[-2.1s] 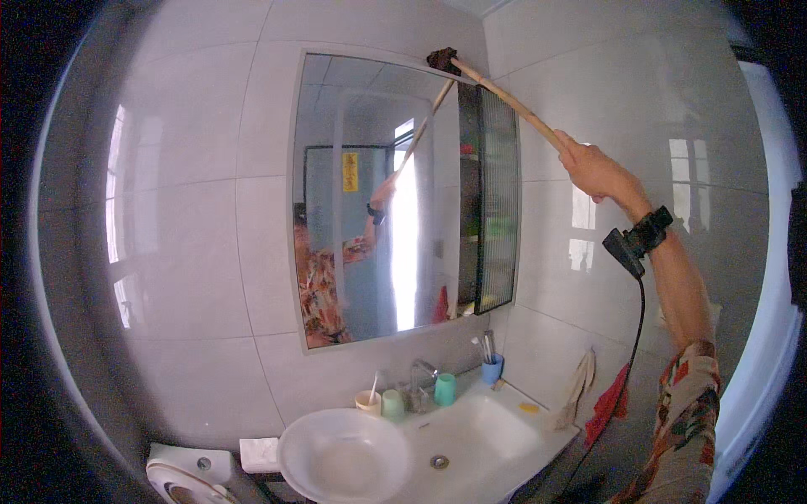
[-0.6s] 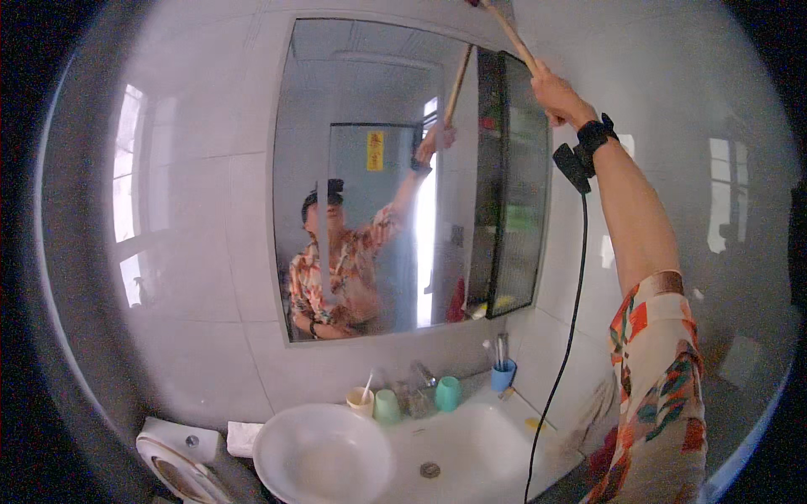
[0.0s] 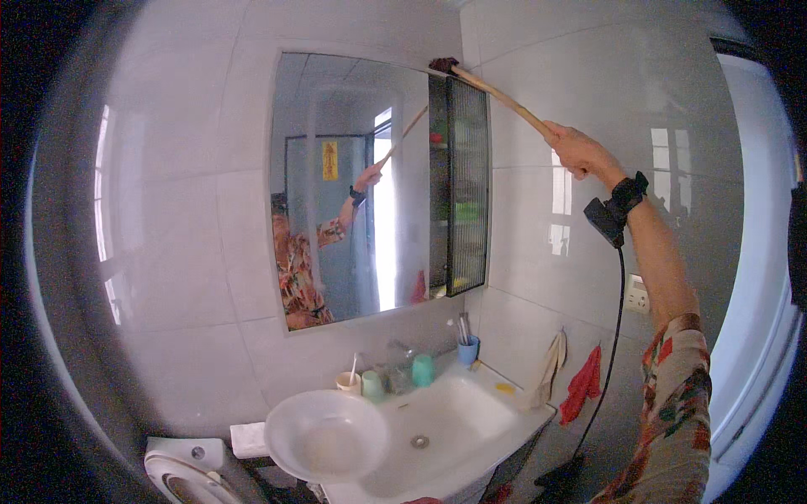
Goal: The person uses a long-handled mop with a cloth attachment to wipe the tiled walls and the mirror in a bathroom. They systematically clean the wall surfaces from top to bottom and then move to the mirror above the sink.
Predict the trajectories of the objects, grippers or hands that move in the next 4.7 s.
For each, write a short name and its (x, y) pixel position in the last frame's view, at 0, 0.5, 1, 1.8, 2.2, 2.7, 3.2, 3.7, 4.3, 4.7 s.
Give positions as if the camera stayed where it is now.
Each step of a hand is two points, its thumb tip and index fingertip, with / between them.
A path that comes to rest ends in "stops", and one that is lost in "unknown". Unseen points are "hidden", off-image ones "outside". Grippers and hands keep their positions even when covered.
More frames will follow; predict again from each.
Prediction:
bamboo-handled mop with dark cloth head: (504, 98) (502, 102) (485, 86) (489, 59) (495, 76) (512, 113) (528, 117) (541, 102) (528, 89) (505, 79)
left hand: outside/(432, 498) (444, 503)/(446, 497) (466, 466)/(466, 467) (469, 443)/(471, 445) (468, 459)/(468, 460) (463, 486)/(465, 483) (472, 490)/(477, 485) (491, 477)/(495, 473) (499, 476)/(502, 472) (485, 484)/(485, 483)
right hand: (548, 137)/(548, 140) (535, 140)/(530, 131) (502, 126)/(500, 116) (508, 93)/(510, 88) (512, 111)/(513, 105) (539, 158)/(538, 146) (567, 157)/(566, 152) (586, 131)/(593, 132) (589, 115)/(597, 115) (572, 108)/(581, 108)

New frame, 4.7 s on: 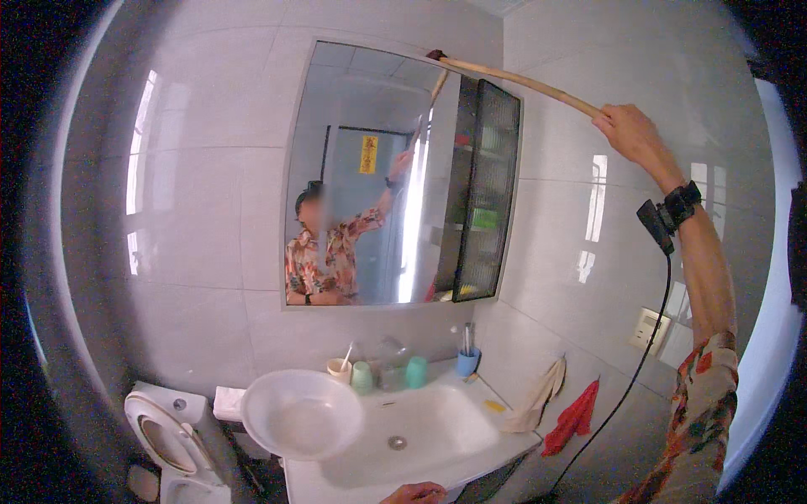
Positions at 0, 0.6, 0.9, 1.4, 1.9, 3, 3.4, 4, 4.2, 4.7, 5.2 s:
bamboo-handled mop with dark cloth head: (530, 83) (457, 50) (439, 46) (417, 37) (479, 59) (585, 107) (580, 119) (562, 129) (576, 136) (594, 141) (606, 91)
left hand: (442, 499)/(444, 498) (414, 492)/(421, 492) (423, 492)/(429, 492) (434, 491)/(438, 492) (443, 486)/(445, 487) (477, 481)/(480, 480) (483, 482)/(486, 485) (467, 485)/(467, 486) (467, 483)/(468, 484) (467, 483)/(469, 484) (474, 485)/(478, 484)
right hand: (597, 119)/(607, 121) (531, 84)/(545, 89) (519, 77)/(530, 83) (498, 63)/(509, 67) (559, 93)/(568, 100) (641, 133)/(648, 134) (630, 158)/(637, 166) (594, 190)/(590, 199) (608, 197)/(605, 206) (644, 193)/(648, 195) (671, 110)/(682, 112)

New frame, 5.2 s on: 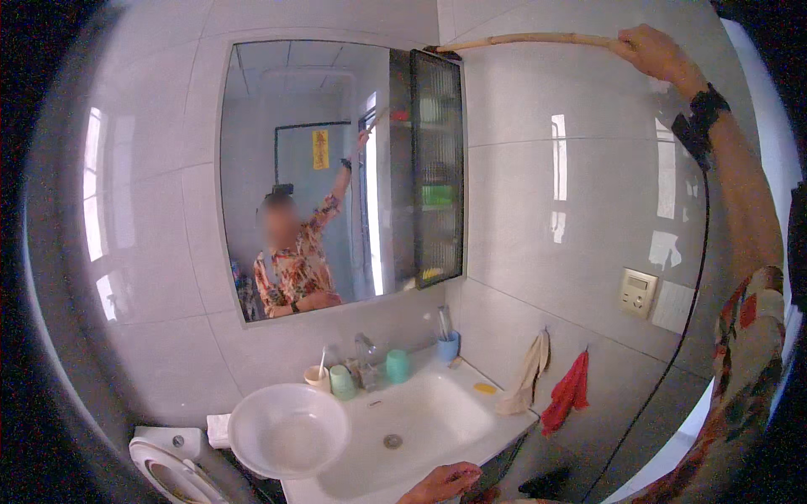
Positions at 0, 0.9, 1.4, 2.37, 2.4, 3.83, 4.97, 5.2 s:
bamboo-handled mop with dark cloth head: (542, 38) (507, 21) (445, 16) (337, 59) (343, 61) (478, 316) (545, 300) (528, 317)
left hand: (471, 479)/(477, 477) (487, 482)/(491, 485) (471, 495)/(476, 487) (422, 500)/(428, 500) (421, 502)/(428, 501) (522, 401)/(524, 392) (540, 462)/(536, 448) (517, 446)/(511, 433)
right hand: (619, 46)/(632, 48) (606, 39)/(618, 41) (549, 33)/(565, 41) (435, 120)/(436, 137) (435, 128)/(434, 145) outside (516, 475)/(504, 472) (524, 488)/(512, 491)

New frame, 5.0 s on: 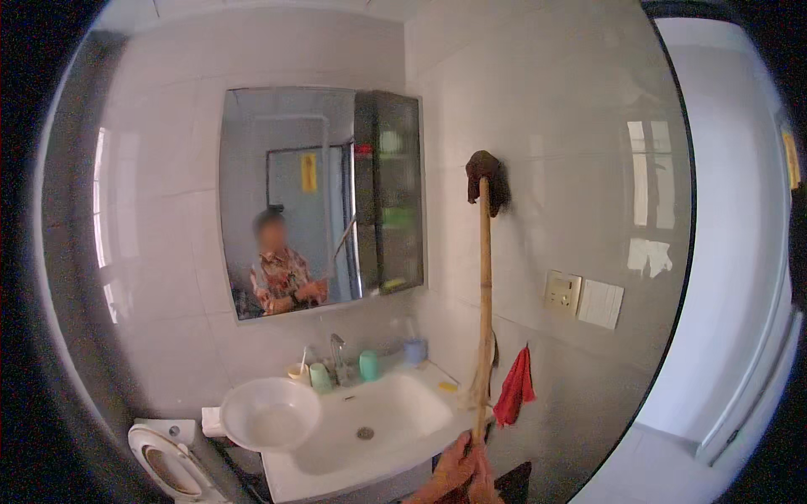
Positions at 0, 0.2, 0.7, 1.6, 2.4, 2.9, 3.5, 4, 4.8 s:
bamboo-handled mop with dark cloth head: (485, 302) (467, 316) (443, 266) (406, 146) (406, 80) (402, 57) (406, 56) (416, 101) (420, 177)
left hand: (479, 445)/(477, 433) (457, 428)/(454, 417) (434, 369)/(427, 373) (410, 196)/(403, 204) (413, 112)/(407, 118) (406, 82)/(398, 90) (404, 83)/(401, 92) (417, 155)/(410, 161) (417, 244)/(410, 240)
right hand: (463, 459)/(455, 457) (471, 472)/(461, 474) (583, 443)/(584, 440) (623, 346)/(624, 338) (633, 366)/(633, 356) (632, 367)/(632, 359) (637, 356)/(636, 346) (621, 367)/(621, 360) (617, 361)/(617, 361)

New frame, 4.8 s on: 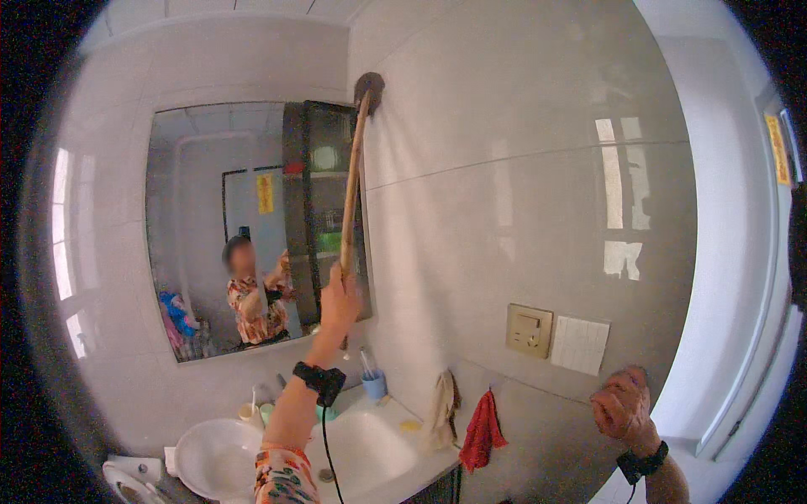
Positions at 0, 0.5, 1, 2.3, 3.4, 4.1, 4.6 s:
bamboo-handled mop with dark cloth head: (351, 195) (338, 130) (353, 104) (432, 249) (431, 106) (429, 15) (505, 39)
left hand: (351, 275)/(344, 270) (341, 178)/(334, 186) (365, 149)/(354, 153) (476, 359)/(461, 352) (465, 250)/(459, 231) (494, 302)/(475, 270) (494, 301)/(473, 271)
right hand: (603, 399)/(603, 401) (608, 409)/(607, 407) (617, 415)/(616, 412) (477, 409)/(483, 364) (502, 170)/(498, 143) (489, 51)/(471, 32) (628, 120)/(610, 91)

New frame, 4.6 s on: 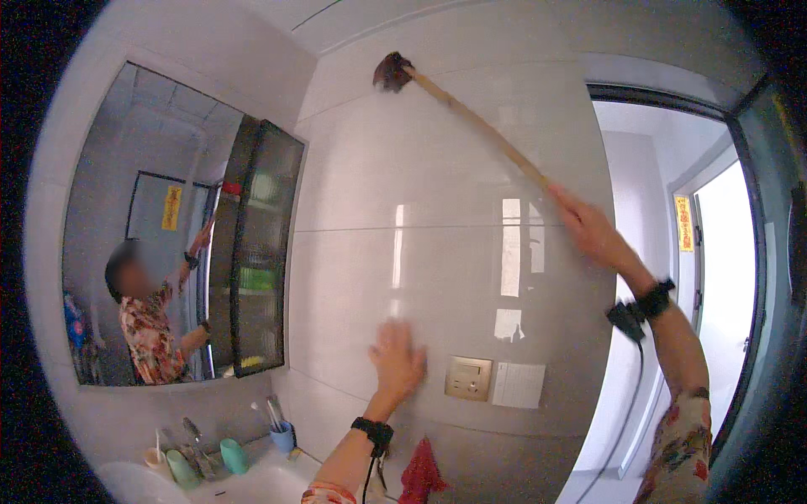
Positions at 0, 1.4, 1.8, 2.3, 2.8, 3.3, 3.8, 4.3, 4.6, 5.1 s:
bamboo-handled mop with dark cloth head: (487, 130) (498, 61) (541, 111) (559, 200) (493, 73) (506, 99) (573, 190) (552, 67) (555, 69) (608, 240)
left hand: (422, 350)/(404, 322) (446, 354)/(435, 327) (446, 365)/(433, 339) (455, 393)/(443, 369) (459, 437)/(441, 412) (456, 461)/(436, 438) (482, 465)/(460, 442) (484, 471)/(463, 448) (484, 472)/(463, 450) (492, 472)/(472, 449)
right hand: (565, 210)/(554, 187) (547, 106)/(535, 87) (607, 194)/(597, 166) (629, 307)/(623, 281) (545, 120)/(534, 99) (572, 175)/(561, 146) (653, 300)/(650, 269) (605, 127)/(596, 104) (610, 134)/(603, 112) (656, 385)/(660, 356)

